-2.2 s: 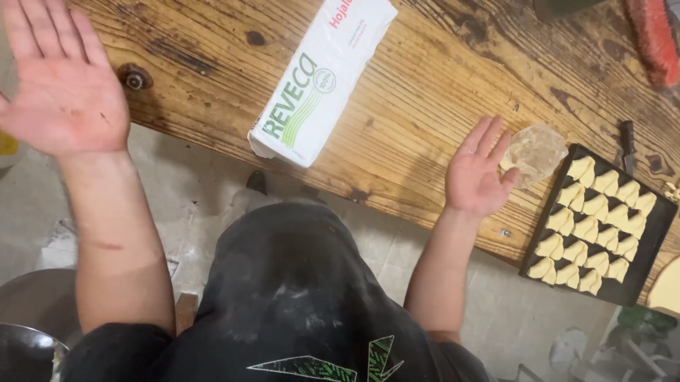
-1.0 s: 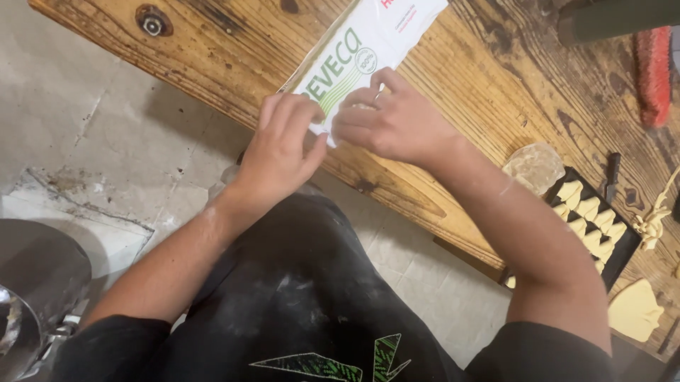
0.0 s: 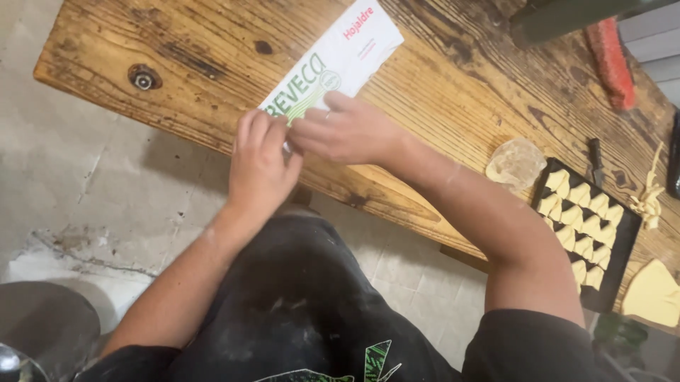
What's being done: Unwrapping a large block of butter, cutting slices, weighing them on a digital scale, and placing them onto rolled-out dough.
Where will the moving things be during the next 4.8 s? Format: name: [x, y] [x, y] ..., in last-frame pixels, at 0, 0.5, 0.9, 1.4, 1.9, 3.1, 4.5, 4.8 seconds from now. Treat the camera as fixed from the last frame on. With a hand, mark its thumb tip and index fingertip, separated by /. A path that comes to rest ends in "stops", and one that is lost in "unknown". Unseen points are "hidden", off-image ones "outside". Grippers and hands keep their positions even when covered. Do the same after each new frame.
large yellow butter block: [329, 76] [319, 88] [319, 88] [310, 93] [310, 93] [320, 87] stops
white printed butter wrapper: [329, 76] [328, 80] [335, 82] [327, 85] [313, 91] [321, 87] [320, 88] [316, 91]
left hand: [296, 150]/[288, 131] [272, 156]/[259, 141] [263, 150]/[260, 146] [268, 152]/[267, 145] [195, 125]/[197, 122] [212, 100]/[216, 109] [284, 171]/[277, 171] [274, 176]/[270, 176]
right hand: [301, 136]/[295, 135] [322, 150]/[320, 135] [308, 170]/[305, 156] [281, 163]/[280, 131] [285, 159]/[281, 129] [284, 153]/[280, 126] [306, 179]/[313, 154] [283, 180]/[288, 179]

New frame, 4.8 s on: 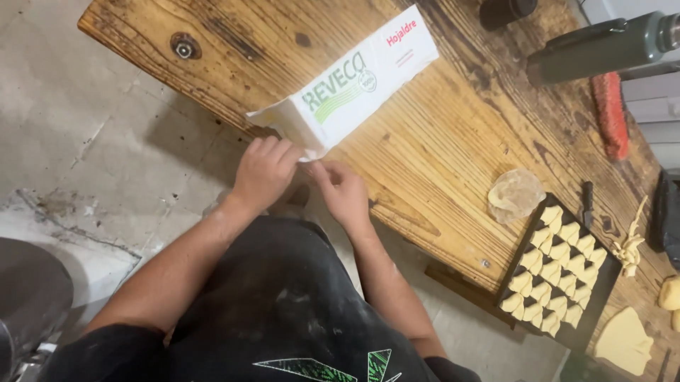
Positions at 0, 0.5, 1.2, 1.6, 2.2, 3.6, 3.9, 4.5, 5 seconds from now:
large yellow butter block: [356, 85] [356, 85] [356, 85] [356, 85] [337, 106] [355, 81] stops
white printed butter wrapper: [351, 87] [353, 89] [356, 87] [357, 88] [362, 82] [328, 56] [320, 43] [314, 35] [310, 58]
left hand: [299, 160]/[296, 159] [306, 173]/[298, 184] [321, 165]/[318, 166] [304, 175]/[297, 175] [301, 160]/[258, 105] outside/[332, 8] outside [323, 178]/[325, 178] [366, 200]/[359, 205]
right hand: [309, 164]/[312, 166] [313, 169]/[321, 169] [343, 167]/[337, 169] [317, 167]/[317, 150] [312, 72]/[313, 83] outside unknown

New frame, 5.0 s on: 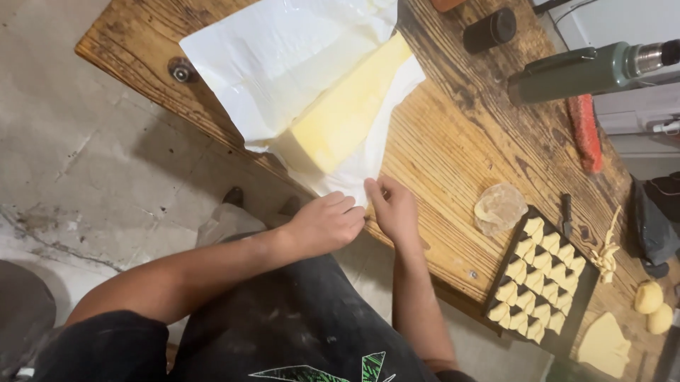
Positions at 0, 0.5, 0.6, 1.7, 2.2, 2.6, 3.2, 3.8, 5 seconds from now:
large yellow butter block: [345, 106] [345, 106] [345, 106] [345, 106] [357, 110] [357, 117] [364, 116] [350, 120] hidden
white printed butter wrapper: [306, 85] [304, 87] [294, 84] [310, 68] [317, 72] [323, 83] [330, 84] [324, 91] [347, 161]
left hand: [360, 220]/[354, 224] [375, 220]/[373, 201] [336, 175]/[337, 157] [214, 81]/[222, 79] [211, 89]/[227, 90] [210, 68]/[235, 74] [260, 46]/[296, 57] [251, 71]/[282, 74] [306, 224]/[312, 237]
right hand: [367, 183]/[371, 198] [381, 168]/[378, 173] [405, 140]/[400, 138] [416, 100]/[410, 107] [427, 113]/[416, 92] [441, 126]/[422, 117] [407, 130]/[395, 126] [412, 164]/[396, 149] [362, 348]/[355, 348]

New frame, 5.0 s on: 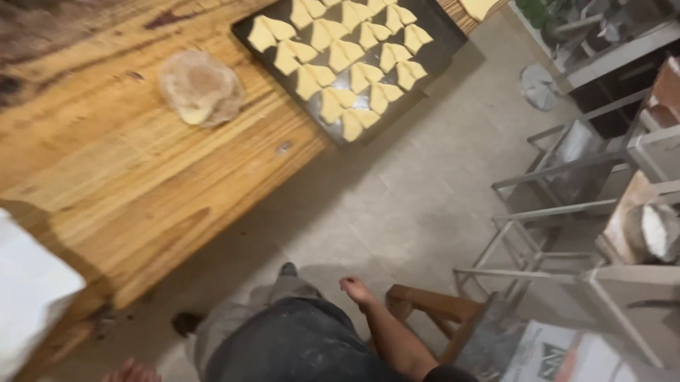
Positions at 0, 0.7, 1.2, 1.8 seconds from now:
left hand: [111, 354]/[139, 343] [287, 16]/[284, 14] unknown

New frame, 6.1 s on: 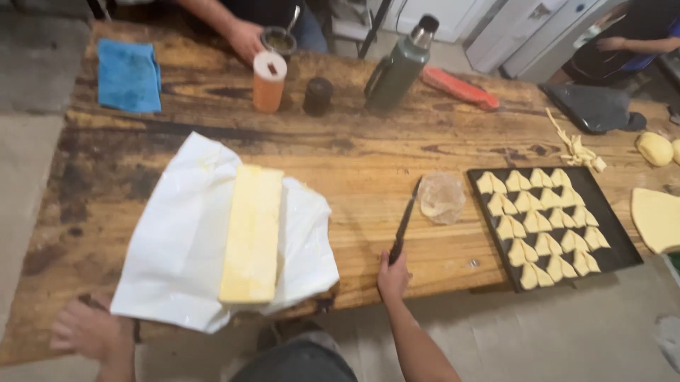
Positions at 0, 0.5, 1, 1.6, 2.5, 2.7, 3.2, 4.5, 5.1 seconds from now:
white printed butter wrapper: [212, 242] [212, 242] [212, 242] [206, 251] [213, 248] [214, 252] [219, 256] [209, 256] [209, 256]
black-handled kitchen knife: [405, 223] [369, 262] [356, 257] [377, 249] [386, 245] [378, 242] [366, 245] [253, 292] [247, 296]
right hand: [386, 252]/[392, 255] [345, 293]/[348, 289] [327, 287]/[337, 287] [340, 277]/[353, 280] [362, 278]/[372, 284] [346, 276]/[359, 282] [351, 291]/[359, 299] [299, 307]/[308, 296] [289, 307]/[295, 297]

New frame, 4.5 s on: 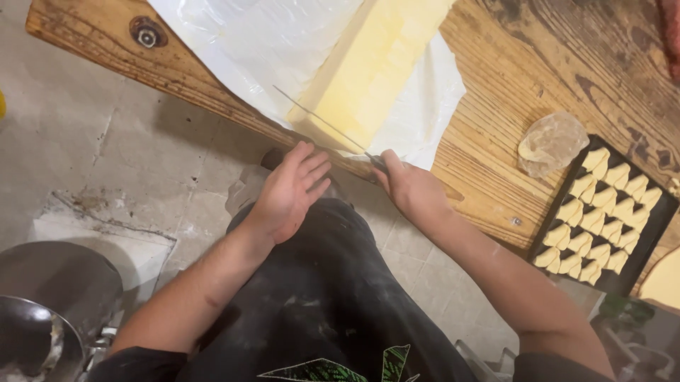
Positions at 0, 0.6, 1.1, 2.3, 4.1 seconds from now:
black-handled kitchen knife: [335, 129] [316, 126] [301, 122] [343, 182] hidden
slice of butter: hidden hidden [325, 133] [279, 197] [496, 239]
left hand: [300, 143]/[310, 148] [302, 135]/[308, 150] [298, 123]/[296, 139] [237, 200]/[255, 182] [238, 197]/[249, 214]
right hand: [375, 176]/[387, 170] [352, 164]/[362, 158] [340, 159]/[345, 151] [414, 214]/[412, 190] [517, 265]/[525, 241]

